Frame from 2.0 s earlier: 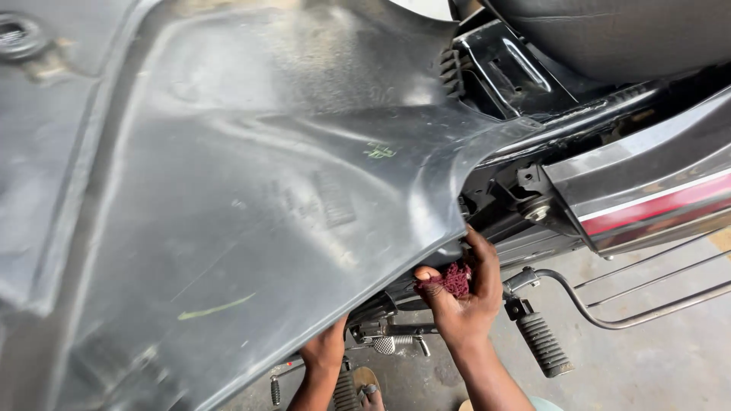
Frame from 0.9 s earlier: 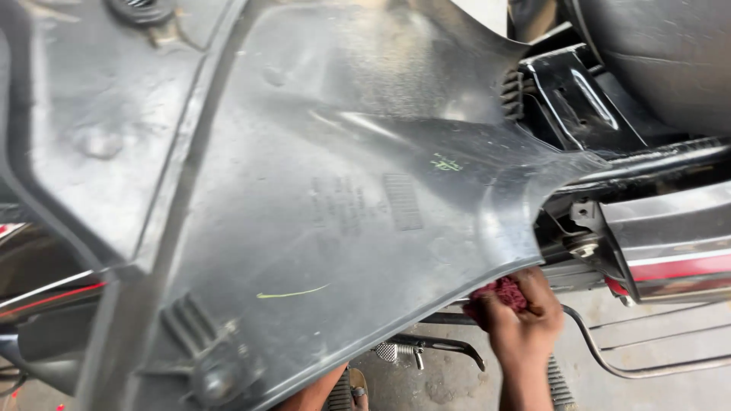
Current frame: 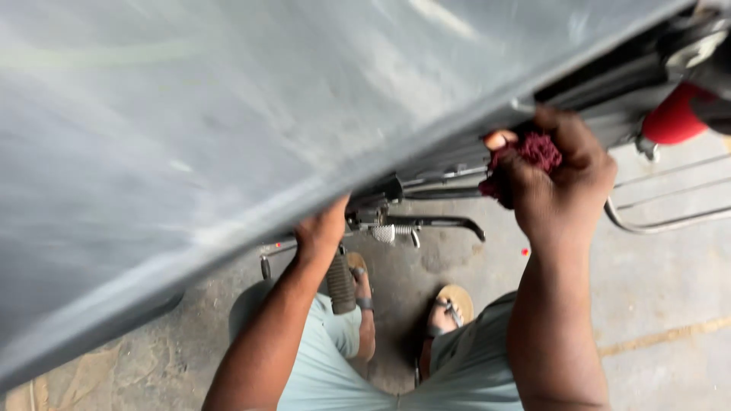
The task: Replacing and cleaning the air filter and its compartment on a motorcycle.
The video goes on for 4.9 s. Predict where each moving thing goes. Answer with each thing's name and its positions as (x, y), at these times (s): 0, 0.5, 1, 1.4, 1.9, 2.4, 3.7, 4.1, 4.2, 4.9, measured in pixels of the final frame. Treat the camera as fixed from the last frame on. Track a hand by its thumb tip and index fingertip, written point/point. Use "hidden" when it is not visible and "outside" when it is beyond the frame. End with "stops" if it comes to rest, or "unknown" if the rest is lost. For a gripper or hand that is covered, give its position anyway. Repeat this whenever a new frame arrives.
maroon cleaning rag: (530, 155) (523, 186) (508, 203) (511, 198) (484, 206) (464, 209) (498, 173) (509, 172) (513, 167) (487, 162)
black air filter cover with notice sticker: (468, 154) (437, 151) (407, 161) (373, 172) (369, 173) (370, 174) hidden hidden hidden (396, 116)
left hand: (346, 181)/(336, 173) (358, 196)/(270, 174) (351, 218)/(299, 178) (329, 227)/(299, 187) (333, 226)/(292, 190) (344, 220)/(295, 182) unknown
right hand: (504, 143)/(524, 118) (491, 159)/(544, 117) (470, 187)/(514, 144) (476, 187)/(518, 136) (471, 186)/(474, 138) (460, 181)/(461, 141) (518, 145)/(532, 147) (519, 143)/(547, 139) (511, 154)/(539, 137) (462, 149)/(540, 109)

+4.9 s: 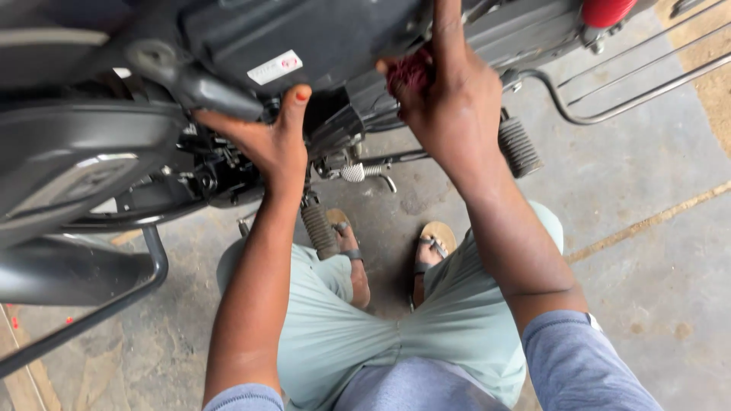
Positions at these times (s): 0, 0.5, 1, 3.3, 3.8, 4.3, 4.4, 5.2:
maroon cleaning rag: (411, 73) (382, 95) (408, 118) hidden hidden hidden (442, 33) (417, 49)
black air filter cover with notice sticker: (308, 40) (317, 27) (354, 7) hidden hidden hidden outside outside
left hand: (301, 96)/(191, 94) (300, 99)/(202, 92) (315, 104)/(209, 79) (304, 112)/(292, 92) (314, 99)/(306, 92) (254, 112)/(245, 108) (227, 120)/(221, 117) (223, 124)/(217, 112)
right hand: (386, 67)/outside (372, 82)/outside (382, 115)/(463, 14) unknown

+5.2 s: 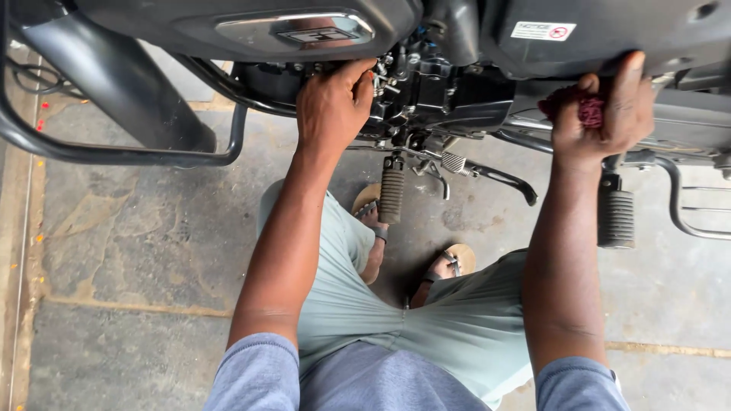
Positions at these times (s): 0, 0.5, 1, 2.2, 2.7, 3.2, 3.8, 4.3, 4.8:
large grey plastic panel: hidden (658, 60) (563, 98) (246, 224) (285, 212) (290, 211) (257, 221) stops
maroon cleaning rag: (585, 111) hidden hidden hidden hidden hidden (486, 149) (371, 116) (362, 116)
black air filter cover with notice sticker: (605, 32) (510, 12) hidden hidden hidden hidden (619, 6) stops
left hand: (372, 77)/(373, 64) (415, 172)/(401, 44) (467, 241)/(476, 253) (252, 271)/(260, 271) (288, 252)/(292, 250) (293, 250)/(291, 258) (324, 181)/(313, 154) (348, 89)/(362, 96) (344, 88)/(358, 91)
right hand: (599, 79)/(644, 56) (600, 81)/(638, 60) (627, 52)/(674, 17) unknown

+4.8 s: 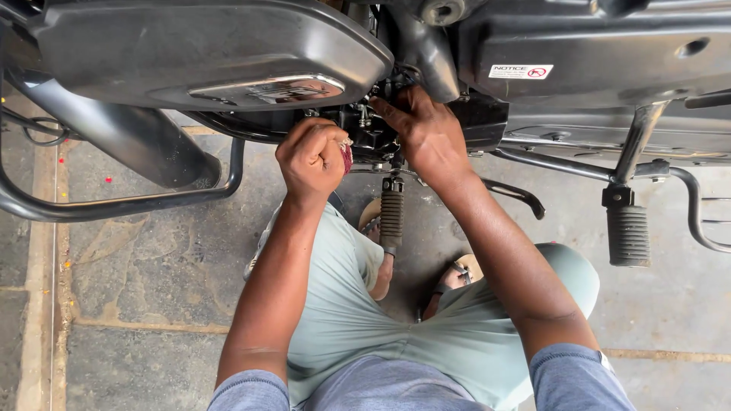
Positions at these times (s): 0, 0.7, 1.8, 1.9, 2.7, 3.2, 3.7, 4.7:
maroon cleaning rag: (345, 156) hidden (466, 178) (538, 188) (628, 81) (626, 77) (629, 68) (624, 62)
small silver screw: hidden hidden (543, 120) (539, 123) (713, 54) (715, 46) (700, 38) (706, 30)
left hand: (325, 131)/(338, 132) (375, 130)/(371, 124) (489, 204)/(499, 226) (563, 220)/(578, 249) (654, 120)/(661, 123) (650, 104)/(655, 117) (645, 111)/(632, 118) (636, 109)/(617, 116)
right hand: (406, 120)/(373, 98) (415, 127)/(395, 106) (541, 133)/(539, 129) (538, 137)/(536, 131) (682, 81)/(689, 70) (690, 64)/(686, 61) (704, 43)/(682, 65) (714, 29)/(681, 64)

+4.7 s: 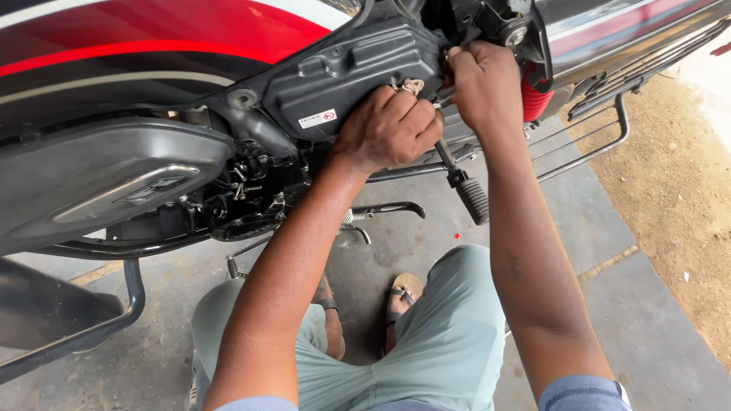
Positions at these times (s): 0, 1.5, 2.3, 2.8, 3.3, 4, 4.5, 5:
small silver screw: (447, 54) (461, 51) hidden hidden hidden hidden hidden hidden
small silver screw: hidden hidden (319, 205) (332, 140) (333, 140) (342, 133) stops
left hand: (435, 114)/(427, 122) (199, 202)/(205, 204) (321, 216)/(314, 210) (291, 198)/(287, 197) (264, 195)/(258, 196) (249, 191)/(244, 191) (238, 189)/(234, 190) (232, 190)/(228, 189)
right hand: (455, 51)/(452, 76) (258, 192)/(257, 185) (327, 212)/(325, 203) (332, 153)/(334, 147) (339, 142)/(346, 141) (351, 136)/(341, 137) (348, 134)/(345, 143) (348, 132)/(338, 146)

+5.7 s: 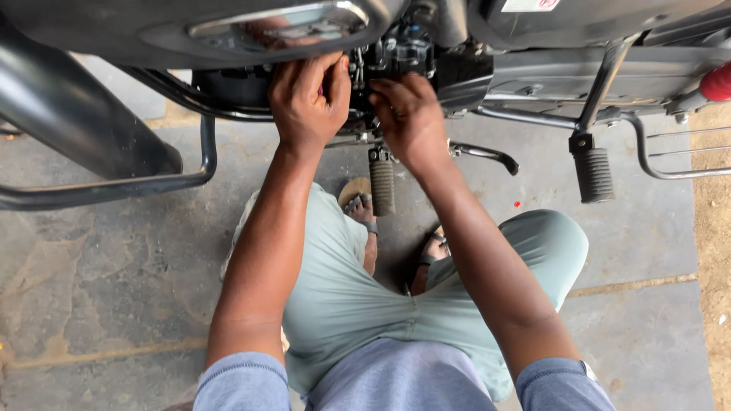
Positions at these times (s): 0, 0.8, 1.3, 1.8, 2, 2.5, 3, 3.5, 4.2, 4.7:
small silver screw: hidden (508, 42) hidden hidden hidden outside hidden hidden hidden hidden
left hand: (340, 59)/(339, 51) (352, 56)/(351, 52) (350, 59)/(347, 56) (352, 62)/(349, 58) (355, 70)/(350, 62) (351, 64)/(348, 58) (346, 65)/(343, 58) (353, 62)/(349, 56) (336, 55)/(336, 45) (339, 58)/(338, 50)
right hand: (381, 97)/(381, 82) (505, 67)/(510, 63) outside unknown

